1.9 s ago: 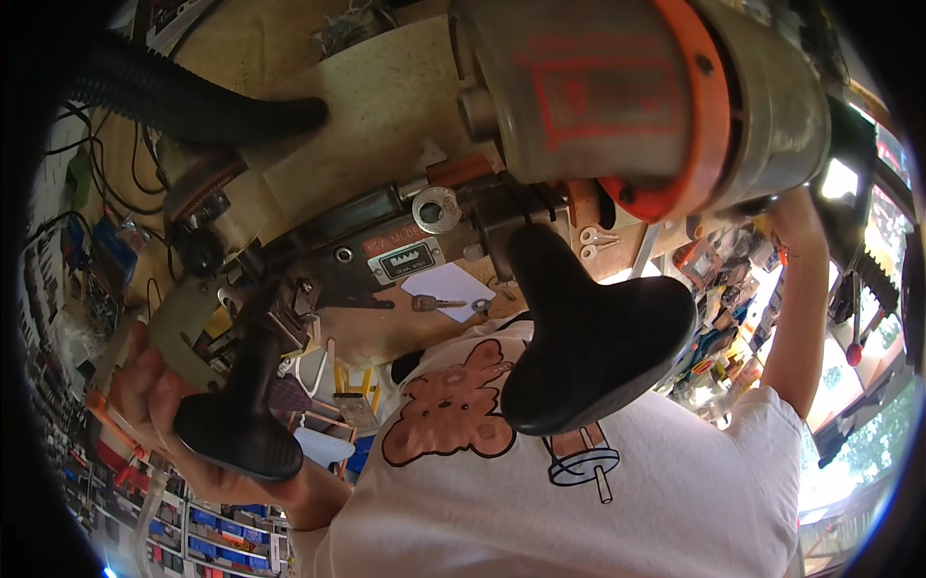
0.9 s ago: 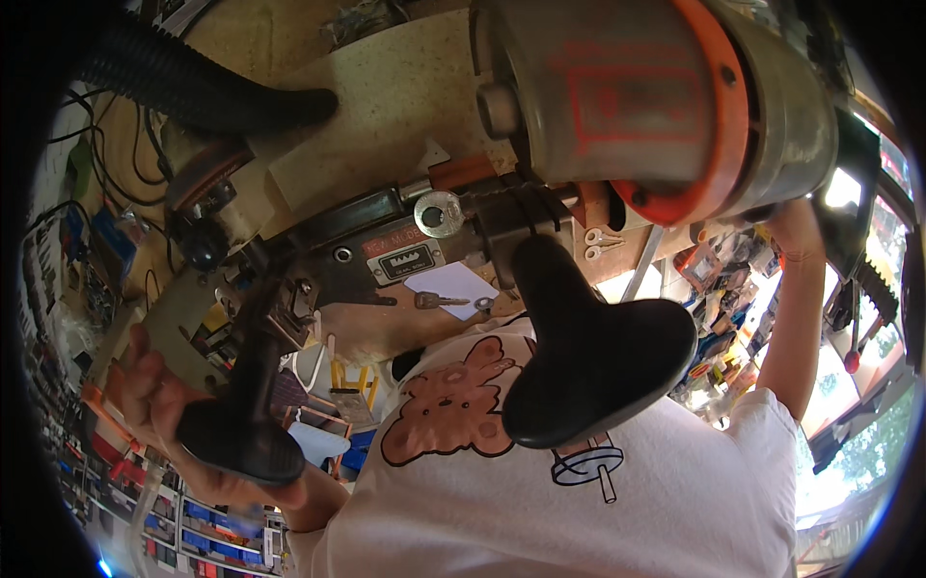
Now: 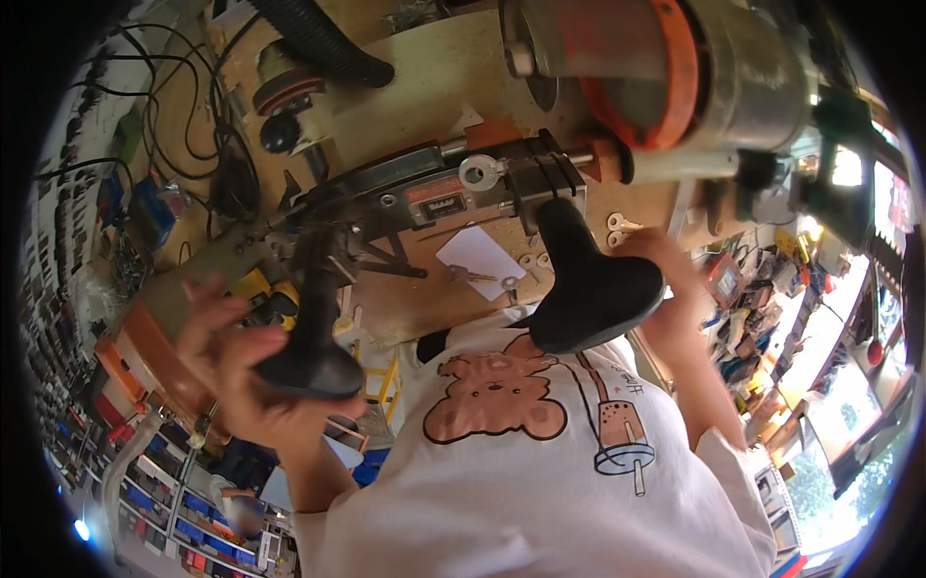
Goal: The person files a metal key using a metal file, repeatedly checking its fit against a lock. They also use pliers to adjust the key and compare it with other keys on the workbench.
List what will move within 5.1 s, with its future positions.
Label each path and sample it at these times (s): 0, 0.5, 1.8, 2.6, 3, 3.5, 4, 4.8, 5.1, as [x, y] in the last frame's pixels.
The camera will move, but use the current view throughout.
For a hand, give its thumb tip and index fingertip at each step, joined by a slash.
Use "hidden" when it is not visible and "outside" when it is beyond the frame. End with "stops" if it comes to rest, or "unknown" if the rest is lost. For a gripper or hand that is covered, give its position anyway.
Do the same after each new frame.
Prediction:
round-headed metal key: [480, 172] [480, 172] hidden [615, 341] [584, 338] [596, 347] [671, 360] [576, 410] [552, 422]
orange and black pliers: hidden hidden hidden hidden hidden [709, 374] [695, 353] [599, 450] [559, 458]
left hand: [374, 406]/[260, 311] [407, 363]/[342, 351] [510, 421]/[510, 400] [612, 377]/[614, 356] [581, 368]/[582, 357] [607, 366]/[609, 355] [674, 379]/[672, 371] [566, 424]/[566, 429] [536, 443]/[535, 442]
right hand: [608, 284]/[614, 254] [511, 196]/[524, 185] [656, 289]/[674, 264] [630, 370]/[619, 363] [695, 263]/[701, 249] [674, 339]/[679, 334] [683, 351]/[699, 347] [562, 447]/[546, 416] [532, 442]/[524, 411]

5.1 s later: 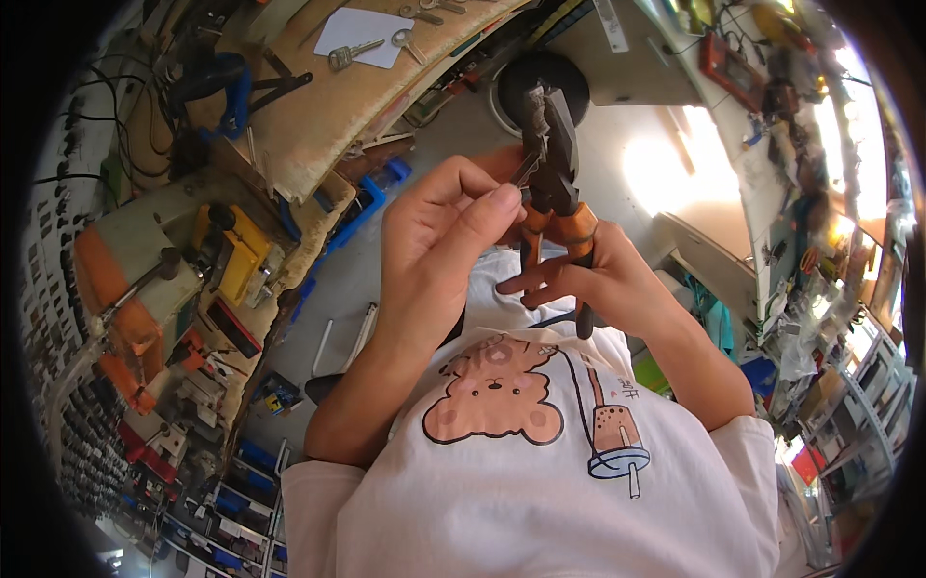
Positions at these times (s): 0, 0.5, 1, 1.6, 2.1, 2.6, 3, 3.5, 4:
round-headed metal key: [527, 168] [506, 179] [532, 178] [529, 177] [494, 214] [447, 183] [444, 166] [532, 194] [490, 166]
orange and black pliers: [556, 202] [546, 215] [566, 212] [563, 209] [520, 238] [478, 207] [526, 177] [549, 199] [539, 205]
left hand: [500, 197]/[509, 212] [502, 200]/[506, 206] [526, 192]/[528, 198] [524, 198]/[528, 200] [493, 227]/[497, 235] [450, 185]/[456, 197] [437, 170]/[457, 172] [512, 201]/[510, 180] [493, 181]/[484, 186]
right hand: [543, 274]/[511, 223] [552, 281]/[520, 229] [567, 281]/[534, 227] [559, 266]/[544, 235] [514, 290]/[507, 273] [509, 277]/[498, 266] [536, 234]/[529, 229] [563, 294]/[544, 274] [570, 310]/[555, 285]

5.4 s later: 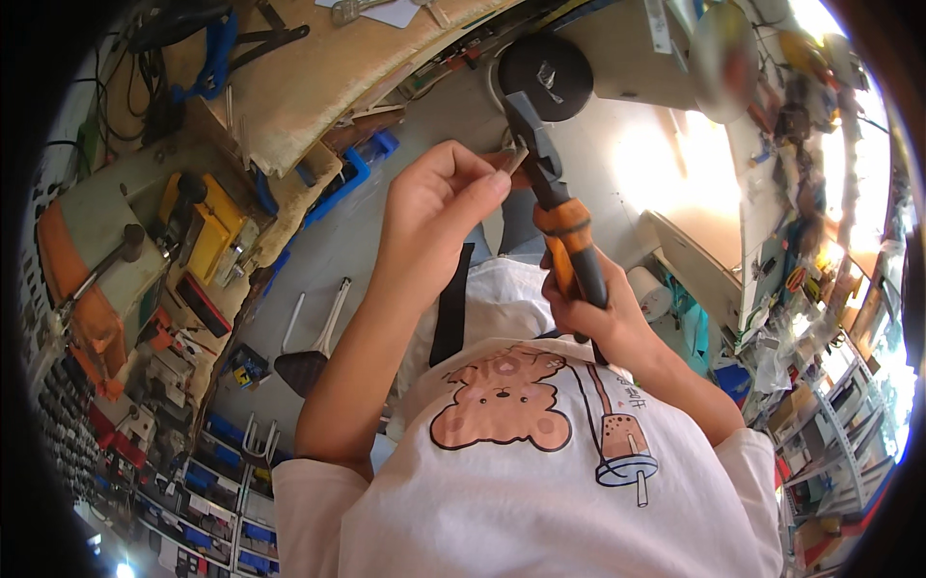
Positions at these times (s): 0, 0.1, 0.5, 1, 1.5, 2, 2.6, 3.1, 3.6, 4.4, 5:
round-headed metal key: [514, 162] [469, 162] [282, 98] [273, 101] stops
round-headed metal key: hidden hidden hidden outside outside [646, 208] [571, 176] [549, 175] [551, 167] [506, 175] [452, 165]
orange and black pliers: [557, 210] [540, 195] [597, 193] [648, 191] [668, 183] [734, 121] [598, 228] [597, 232] [595, 235] stops
left hand: [503, 178]/[494, 181] [467, 171]/[461, 174] [284, 111]/[271, 110] outside outside [640, 234]/[667, 175] [554, 188]/[564, 188] [513, 196]/[541, 211] [525, 189]/[555, 187] [456, 153]/[544, 173] [457, 164]/[431, 236]
right hand: [563, 307]/[549, 272] [547, 280]/[536, 253] [589, 262]/[581, 235] [636, 252]/[627, 228] [659, 248]/[643, 216] [683, 186]/[649, 144] [592, 330]/[570, 285] [588, 352]/[560, 297] [583, 351]/[561, 299] stops

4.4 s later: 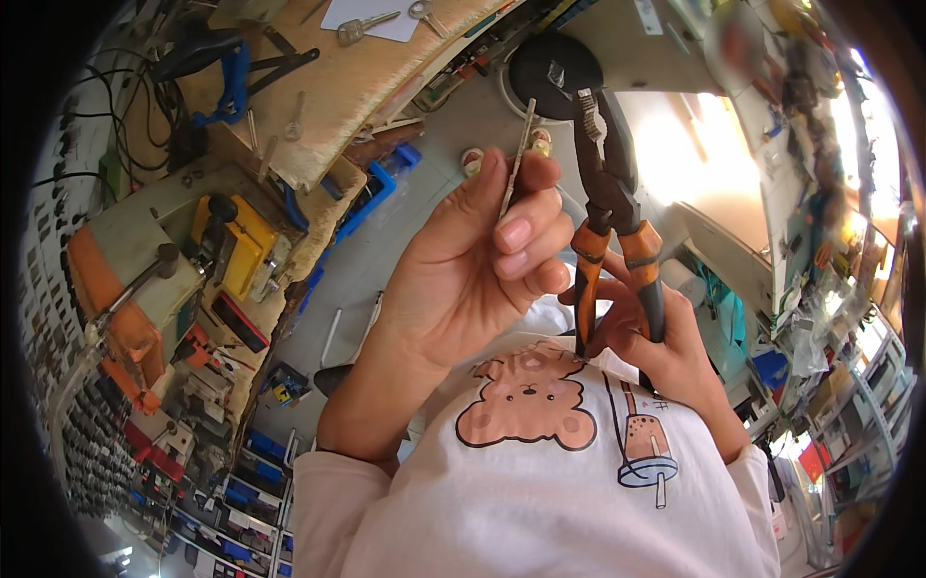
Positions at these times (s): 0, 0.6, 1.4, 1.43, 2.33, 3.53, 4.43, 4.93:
round-headed metal key: [517, 159] [468, 154] [325, 113] [323, 112] [315, 126] stops
round-headed metal key: hidden hidden hidden hidden outside [654, 118] [629, 136] [639, 133]
orange and black pliers: [615, 224] [611, 224] [628, 215] [626, 217] [689, 204] [696, 116] [640, 198] [640, 196]
left hand: [470, 147]/[550, 152] [471, 154]/[452, 218] [329, 124]/[316, 121] [324, 122]/[312, 120] outside [612, 147]/[601, 182] [602, 171]/[586, 202] [613, 163]/[596, 192]
right hand: [617, 335]/[589, 287] [613, 330]/[585, 284] [625, 332]/[597, 246] [626, 332]/[597, 246] [684, 297]/[662, 236] [672, 227]/[663, 153] [651, 312]/[626, 232] [653, 313]/[630, 229]

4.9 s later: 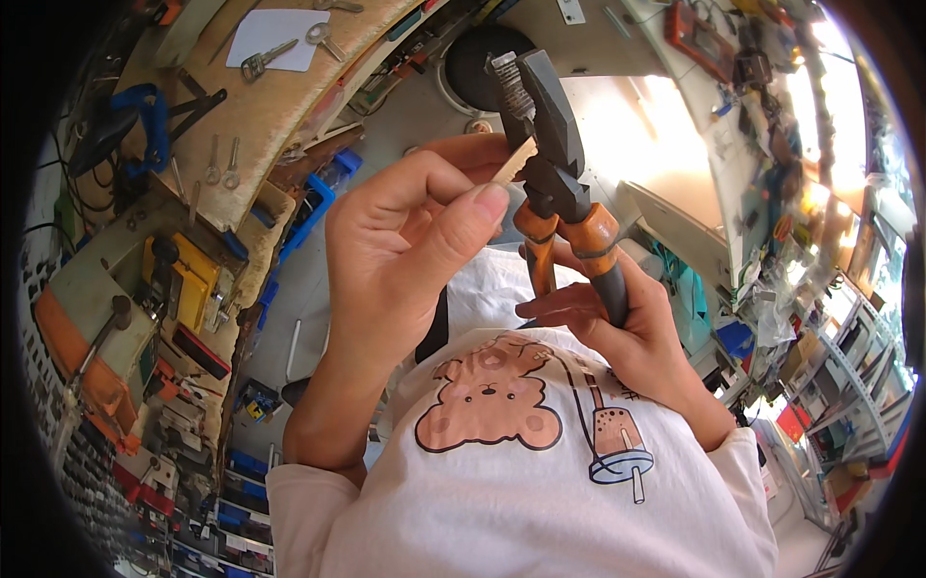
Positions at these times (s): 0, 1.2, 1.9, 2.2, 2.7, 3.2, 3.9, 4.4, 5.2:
round-headed metal key: [514, 163] [450, 219] [461, 276] [451, 233] [442, 230] [431, 233] [408, 163] [255, 219] [204, 221]
orange and black pliers: [560, 202] [496, 243] [530, 115] [551, 123] [521, 242] [513, 244] [621, 41] outside outside
left hand: [498, 192]/[487, 222] [445, 227]/[452, 238] [435, 245]/[462, 292] [461, 270]/[457, 283] [432, 260]/[458, 279] [435, 260]/[447, 288] [405, 182]/[426, 184] [260, 226]/[265, 210] [203, 233]/[196, 212]
right hand: [581, 323]/[551, 238] [516, 309]/[503, 293] [475, 246]/[470, 158] [497, 255]/[493, 201] [526, 349]/[510, 304] [520, 366]/[491, 298] [612, 105]/[621, 51] outside outside

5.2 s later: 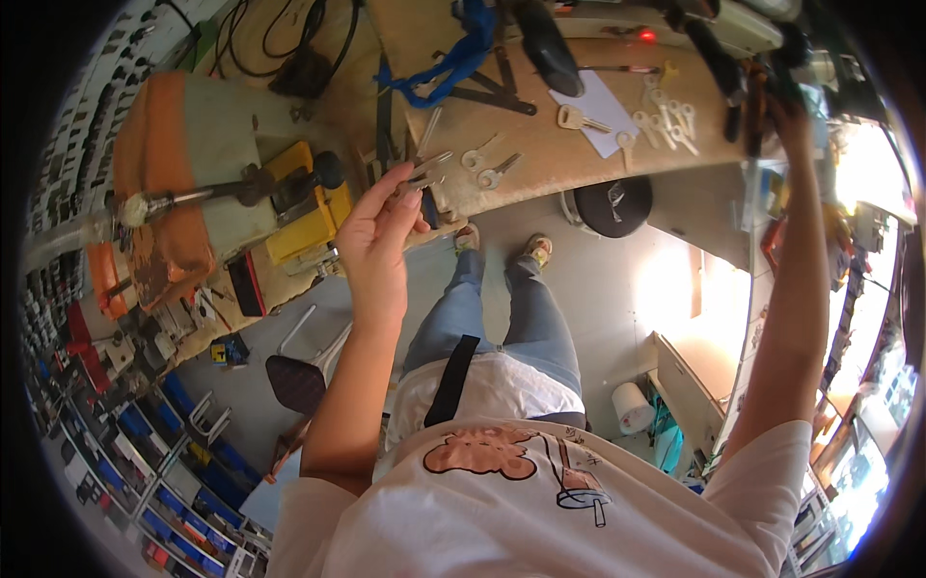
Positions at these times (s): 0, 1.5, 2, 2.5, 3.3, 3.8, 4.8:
round-headed metal key: [420, 184] [441, 208] [438, 198] [448, 199] [452, 209] [458, 208] [455, 201]
long flat metal file: [751, 188] [506, 229] [483, 222] [470, 168] [509, 216] [472, 165] [451, 174]
left hand: [416, 193]/[412, 168] [446, 209]/[431, 202] [435, 201]/[438, 234] [437, 196]/[431, 238] [437, 201]/[451, 238] [438, 199]/[449, 245] [453, 212]/[447, 234]
right hand: [767, 95]/[773, 95] [520, 335]/[533, 293] [506, 315]/[505, 277] [490, 282]/[486, 236] [515, 321]/[521, 278] [502, 278]/[495, 232] [500, 281]/[487, 236]

